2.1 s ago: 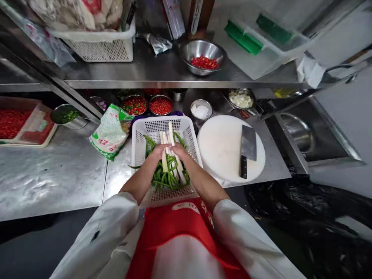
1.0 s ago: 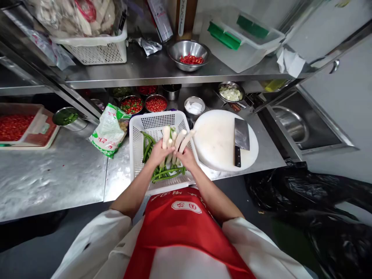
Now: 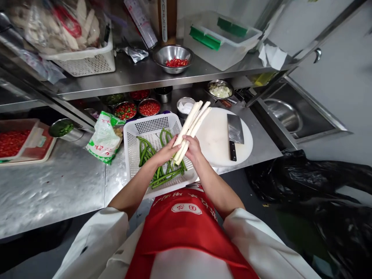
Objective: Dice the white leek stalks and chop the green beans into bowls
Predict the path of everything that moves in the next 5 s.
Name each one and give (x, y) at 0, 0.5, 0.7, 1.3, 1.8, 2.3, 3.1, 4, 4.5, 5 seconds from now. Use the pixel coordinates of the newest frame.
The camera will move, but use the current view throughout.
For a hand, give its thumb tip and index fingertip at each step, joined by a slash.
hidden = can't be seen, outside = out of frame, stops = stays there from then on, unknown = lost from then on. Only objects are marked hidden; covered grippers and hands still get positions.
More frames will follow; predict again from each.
bunch of white leek stalks: (189, 133) (198, 138) (235, 142) (308, 170) (297, 149) (286, 134) (274, 121) (279, 117) stops
white leek stalk: hidden hidden hidden hidden hidden hidden (366, 123) outside outside outside
left hand: (183, 144)/(181, 135) (222, 165)/(217, 155) (256, 172)/(249, 159) (366, 177)/(354, 177) (351, 141)/(335, 140) (348, 127)/(332, 128) (322, 116)/(314, 115) outside outside outside
right hand: (183, 136)/(184, 133) (214, 144)/(215, 137) (260, 149)/(262, 145) outside (348, 131)/(344, 134) (331, 119)/(329, 120) outside outside outside outside

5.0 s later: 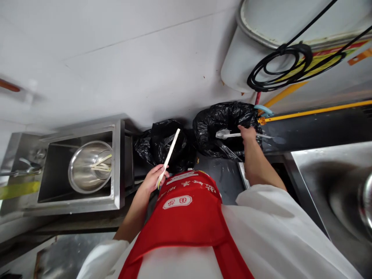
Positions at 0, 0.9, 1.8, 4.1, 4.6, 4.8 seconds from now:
white leek stalk: (169, 158) (187, 154) (186, 153) (118, 202) outside outside
left hand: (165, 167)/(167, 167) (183, 167)/(187, 173) (187, 164)/(187, 169) (117, 216)/(118, 220) unknown
right hand: (238, 126)/(242, 126) (200, 134)/(199, 143) (189, 145)/(191, 153) unknown

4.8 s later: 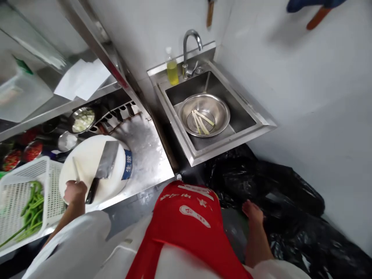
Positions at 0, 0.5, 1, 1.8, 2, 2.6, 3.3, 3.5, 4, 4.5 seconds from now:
white leek stalk: hidden hidden (188, 113) (226, 174) (261, 205) outside outside outside outside outside
left hand: (82, 185)/(77, 183) (133, 186)/(130, 185) (164, 134)/(164, 138) (229, 165)/(226, 174) (271, 192)/(262, 202) outside outside outside outside outside
right hand: (247, 194)/(245, 200) (207, 127)/(209, 128) (193, 124)/(192, 126) (220, 188)/(217, 191) (260, 217)/(250, 223) outside outside outside outside outside

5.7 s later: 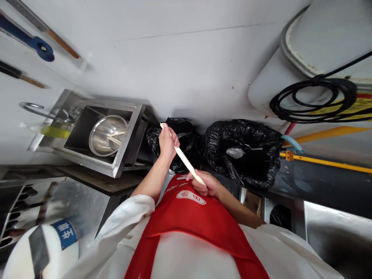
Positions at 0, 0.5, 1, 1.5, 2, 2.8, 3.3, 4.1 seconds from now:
white leek stalk: (182, 157) (180, 155) (180, 154) (215, 129) (209, 129) (173, 137) (181, 152) (188, 158)
left hand: (164, 122)/(172, 132) (164, 125)/(169, 127) (163, 127)/(165, 129) (196, 166)/(195, 168) (200, 150)/(202, 151) (164, 124)/(175, 126) (185, 144)/(181, 147) (191, 149)/(189, 154)
right hand: (195, 170)/(188, 179) (192, 171)/(185, 178) (193, 171)/(187, 178) (215, 151)/(208, 158) (206, 156)/(203, 162) (213, 163)/(220, 177) (221, 140)/(220, 138) (195, 134)/(189, 142)

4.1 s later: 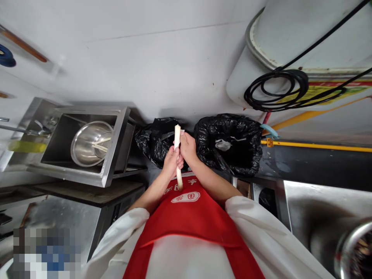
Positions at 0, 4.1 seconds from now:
white leek stalk: (177, 157) (65, 154)
left hand: (178, 147)/(177, 152) (66, 154)/(73, 155)
right hand: (181, 132)/(177, 141) (113, 190)/(122, 192)

